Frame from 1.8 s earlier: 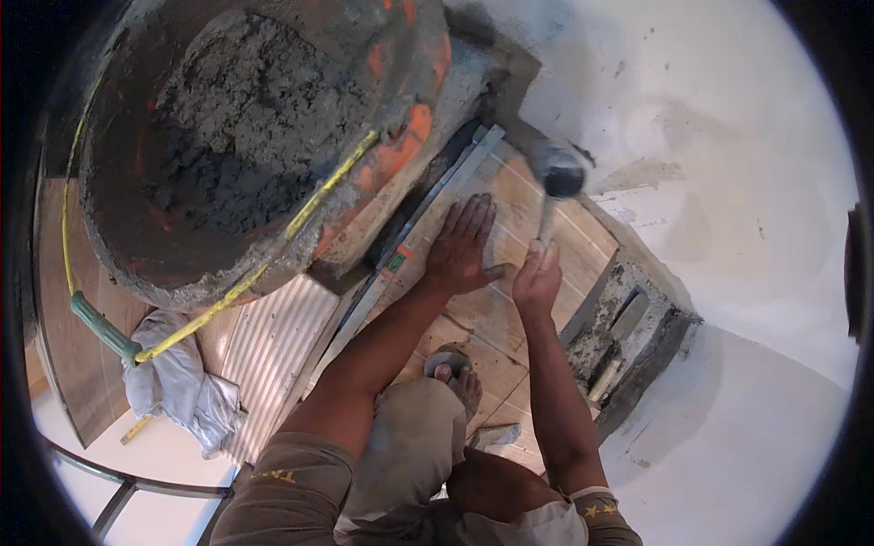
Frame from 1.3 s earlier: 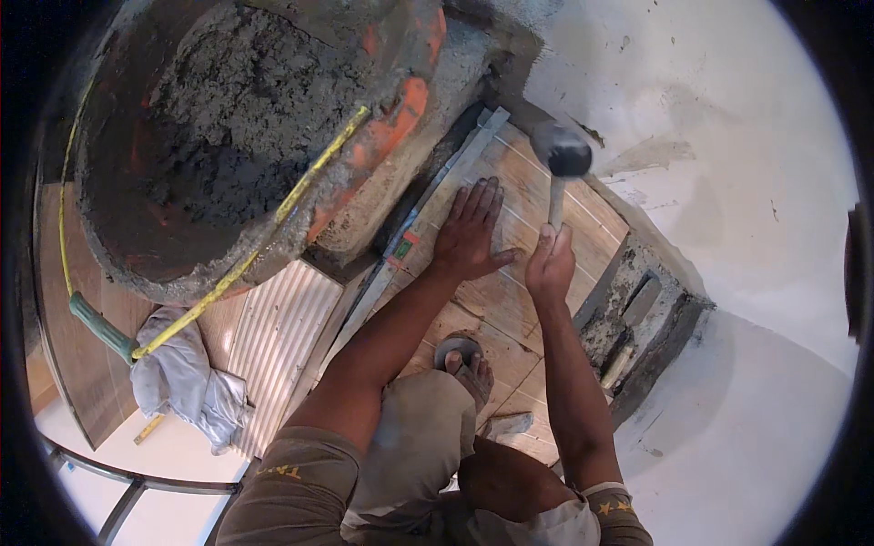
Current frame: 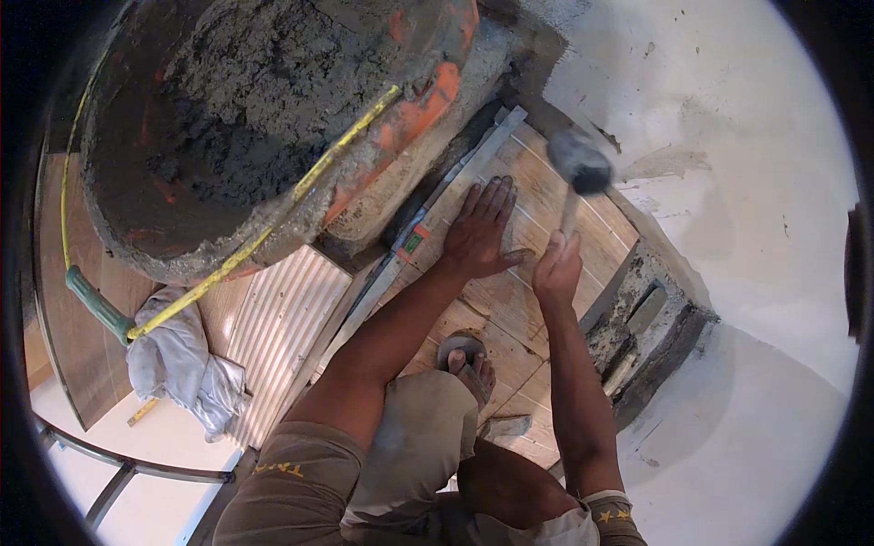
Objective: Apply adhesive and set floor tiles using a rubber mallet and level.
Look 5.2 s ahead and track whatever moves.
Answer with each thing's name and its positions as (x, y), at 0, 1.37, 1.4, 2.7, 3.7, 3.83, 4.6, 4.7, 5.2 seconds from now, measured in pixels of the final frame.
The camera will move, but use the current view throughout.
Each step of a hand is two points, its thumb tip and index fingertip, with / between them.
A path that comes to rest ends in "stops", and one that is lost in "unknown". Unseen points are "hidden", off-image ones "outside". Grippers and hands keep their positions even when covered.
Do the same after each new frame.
rubber mallet with wooden handle: (576, 180) (535, 259) (536, 259) (554, 274) (537, 266) (530, 249) (537, 189) (553, 194) (549, 195)
left hand: (525, 255)/(510, 188) (410, 246)/(405, 200) (409, 245)/(405, 199) (368, 415)/(363, 395) (442, 301)/(442, 262) (487, 260)/(481, 212) (508, 250)/(487, 194) stops
right hand: (552, 232)/(555, 236) (534, 314)/(534, 323) (534, 314)/(533, 323) (547, 332)/(546, 340) (526, 322)/(527, 323) (526, 309)/(525, 311) (530, 252)/(536, 251) stops

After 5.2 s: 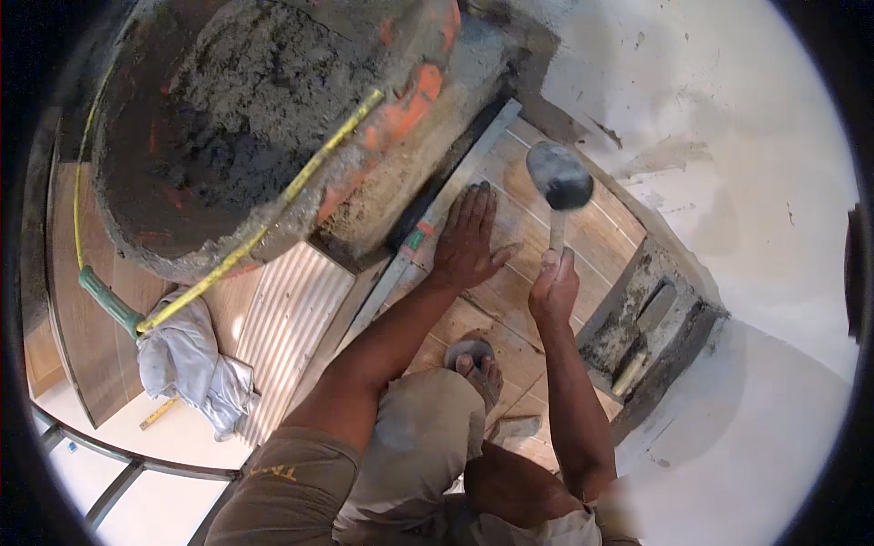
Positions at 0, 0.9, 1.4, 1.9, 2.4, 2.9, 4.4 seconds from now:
rubber mallet with wooden handle: (560, 195) (582, 170) (564, 162) (608, 202) (561, 187) (575, 198) (629, 187)
right hand: (547, 253)/(553, 255) (559, 233)/(564, 236) (557, 237)/(562, 239) (567, 247)/(566, 248) (551, 246)/(555, 253) (556, 260)/(559, 256) (579, 246)/(571, 247)

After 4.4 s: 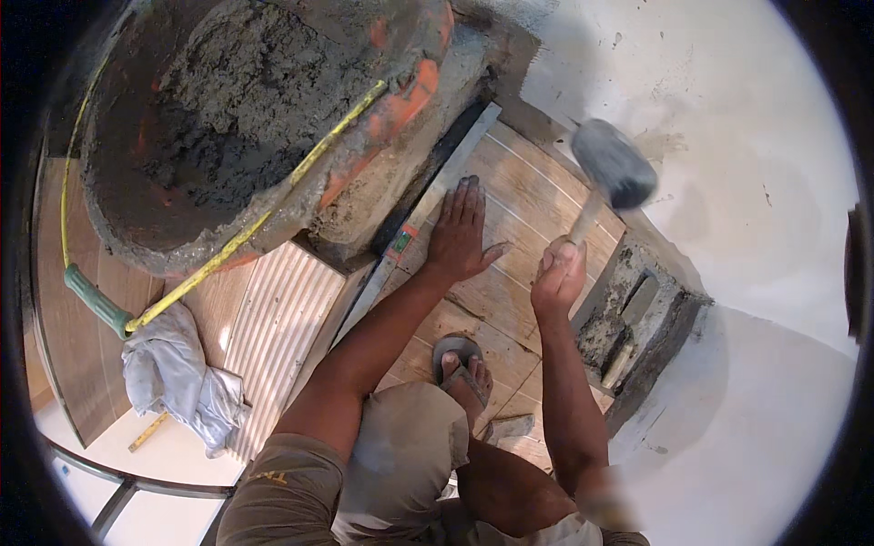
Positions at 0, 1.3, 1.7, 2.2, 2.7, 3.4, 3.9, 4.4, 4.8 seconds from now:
rubber mallet with wooden handle: (605, 182) (550, 217) (540, 211) (534, 207) (537, 207) (556, 199) (535, 182) (573, 208) (516, 218)
left hand: (508, 247)/(481, 190) (427, 205)/(418, 168) (442, 216)/(441, 174) (506, 264)/(493, 212) (508, 267)/(493, 212) (511, 275)/(492, 214) (511, 273)/(493, 212) (500, 280)/(490, 224) (504, 313)/(518, 267)
right hand: (558, 241)/(550, 243) (539, 283)/(532, 293) (532, 279)/(526, 288) (540, 271)/(538, 276) (537, 269)/(535, 276) (549, 267)/(541, 273) (538, 249)/(541, 251) (550, 277)/(543, 284) (524, 281)/(531, 278)

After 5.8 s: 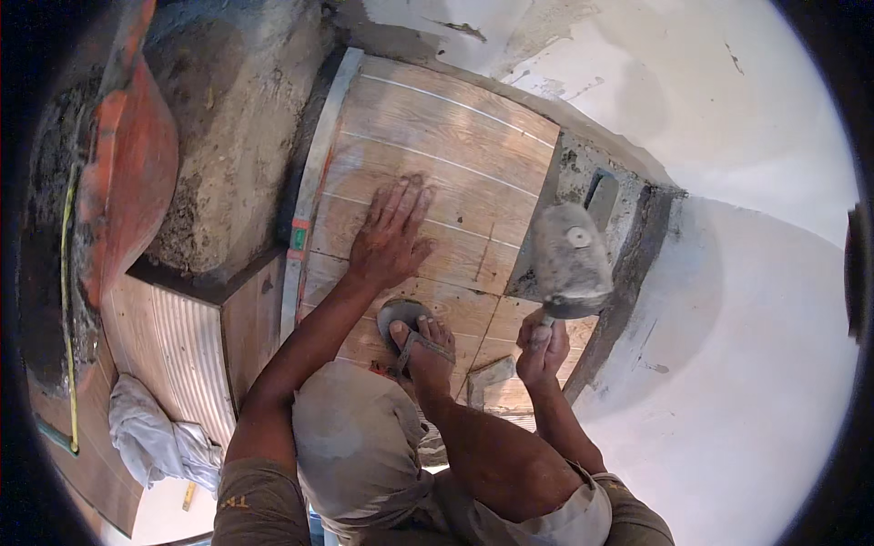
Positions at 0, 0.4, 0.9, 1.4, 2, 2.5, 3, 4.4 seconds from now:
rubber mallet with wooden handle: (567, 270) (489, 258) (478, 228) (462, 189) (498, 373) stops
steel trowel with wooden handle: (601, 207) (601, 207) (601, 207) (601, 207) (601, 207) (624, 229) (608, 179) (578, 277)
left hand: (433, 246)/(428, 192) (410, 199)/(406, 155) (416, 150)/(405, 108) (409, 149)/(406, 110) (423, 153)/(411, 106) (434, 159)/(418, 108) (427, 158)/(409, 106) (426, 158)/(410, 105)
right hand: (540, 324)/(526, 319) (489, 319)/(488, 308) (476, 286)/(481, 277) (470, 258)/(479, 255) (502, 405)/(506, 412) (581, 268)/(598, 265) (574, 226)/(558, 244) (553, 336)/(560, 343)

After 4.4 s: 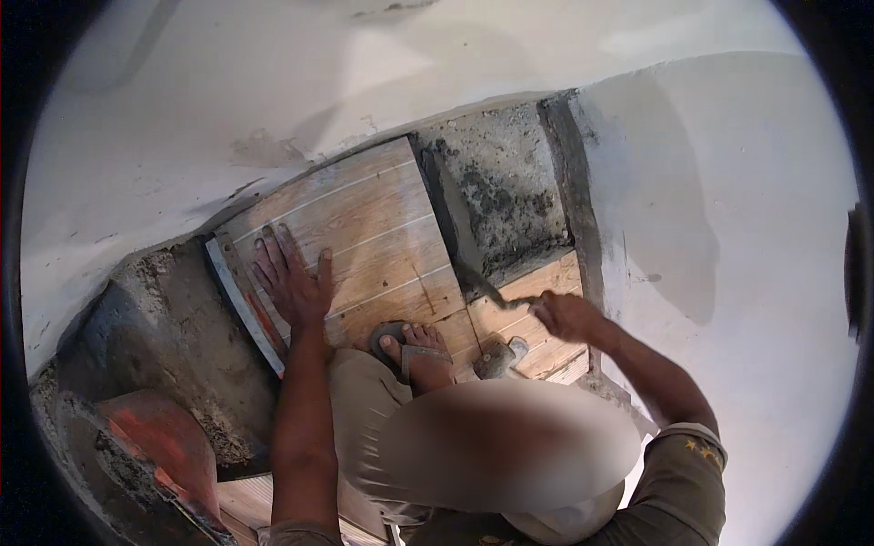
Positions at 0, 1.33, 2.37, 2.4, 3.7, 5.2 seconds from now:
rubber mallet with wooden handle: (500, 360) (500, 360) (500, 360) (500, 360) (500, 360) (391, 231)
steel trowel with wooden handle: (492, 291) (490, 295) (499, 288) (502, 286) (538, 179) (523, 175)
right hand: (533, 310)/(548, 305) (532, 317)/(544, 329) (533, 311)/(549, 329) (535, 307)/(552, 326) (543, 214)/(555, 216) (410, 272)/(414, 258)

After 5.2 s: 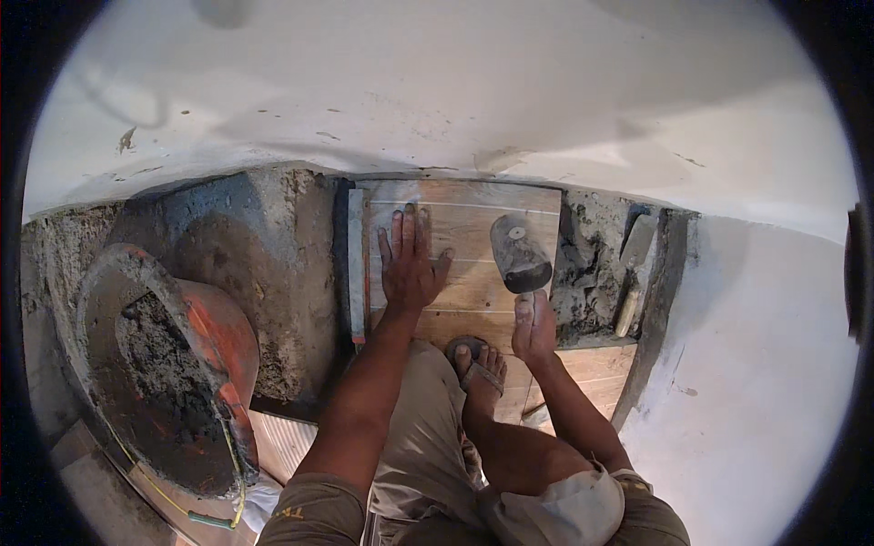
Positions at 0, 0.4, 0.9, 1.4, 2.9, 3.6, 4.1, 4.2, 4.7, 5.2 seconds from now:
rubber mallet with wooden handle: (522, 263) (516, 264) (519, 268) (531, 254) (555, 250) (556, 249) (547, 249) (529, 258) (526, 252) (569, 240)
left hand: (453, 253)/(426, 213) (458, 254)/(431, 212) (455, 252)/(424, 212) (460, 256)/(429, 210) (466, 266)/(442, 214) stops
right hand: (518, 304)/(524, 294) (521, 304)/(522, 299) (521, 303)/(525, 299) (533, 294)/(539, 286) (558, 300)/(562, 301) (556, 300)/(565, 298) (545, 297)/(550, 296) (542, 298)/(548, 296) (531, 294)/(538, 290) (560, 295)/(555, 288)

